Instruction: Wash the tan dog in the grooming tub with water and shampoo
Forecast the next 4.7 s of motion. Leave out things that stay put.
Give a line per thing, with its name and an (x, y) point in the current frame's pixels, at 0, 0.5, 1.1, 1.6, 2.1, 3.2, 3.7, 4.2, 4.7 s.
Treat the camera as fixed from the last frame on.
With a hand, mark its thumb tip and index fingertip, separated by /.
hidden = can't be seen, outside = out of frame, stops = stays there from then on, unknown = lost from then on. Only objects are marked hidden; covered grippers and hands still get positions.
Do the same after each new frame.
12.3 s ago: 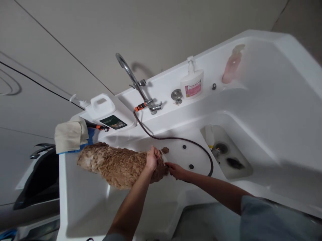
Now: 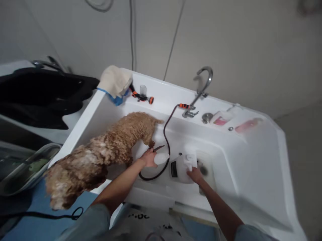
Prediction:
large white shampoo jug with pump: (182, 169) (184, 178) stops
translucent squeeze bottle: (160, 159) (176, 167) (176, 164) (171, 165) (173, 165) stops
dark water hose: (169, 151) (171, 144) stops
left hand: (157, 169)/(156, 158) (173, 175)/(171, 163) (175, 174)/(172, 164) (168, 171)/(166, 162) (170, 173)/(169, 164) stops
right hand: (191, 173)/(190, 174) (190, 182)/(189, 180) (187, 153)/(184, 154) (179, 152)/(179, 152) (181, 151)/(180, 151) (181, 149)/(180, 150) (179, 150)/(178, 151) stops

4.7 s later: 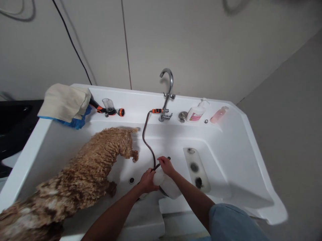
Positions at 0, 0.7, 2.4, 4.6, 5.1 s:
translucent squeeze bottle: (158, 178) (158, 175) (116, 184) (101, 203) (104, 201)
dark water hose: (151, 151) (150, 150) (145, 174) (150, 154) (150, 144)
left hand: (158, 188)/(157, 175) (158, 186)/(156, 174) (120, 187)/(117, 171) (106, 179)/(111, 181) (108, 186)/(112, 178)
right hand: (160, 159)/(158, 160) (160, 156)/(160, 158) (149, 149)/(147, 146) (92, 146)/(108, 150) (92, 136)/(104, 141)

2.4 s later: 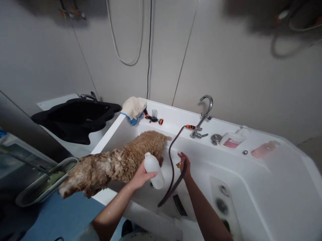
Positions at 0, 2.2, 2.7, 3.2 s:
translucent squeeze bottle: (154, 171) (139, 181) (141, 181) (140, 176)
dark water hose: (173, 175) (187, 155) (187, 148) (179, 152)
left hand: (157, 173)/(155, 162) (146, 164)/(148, 168) (147, 171)/(149, 167) (143, 167)/(146, 162)
right hand: (181, 155)/(178, 153) (149, 136)/(156, 143) (148, 131)/(153, 137) (143, 142)/(147, 148)

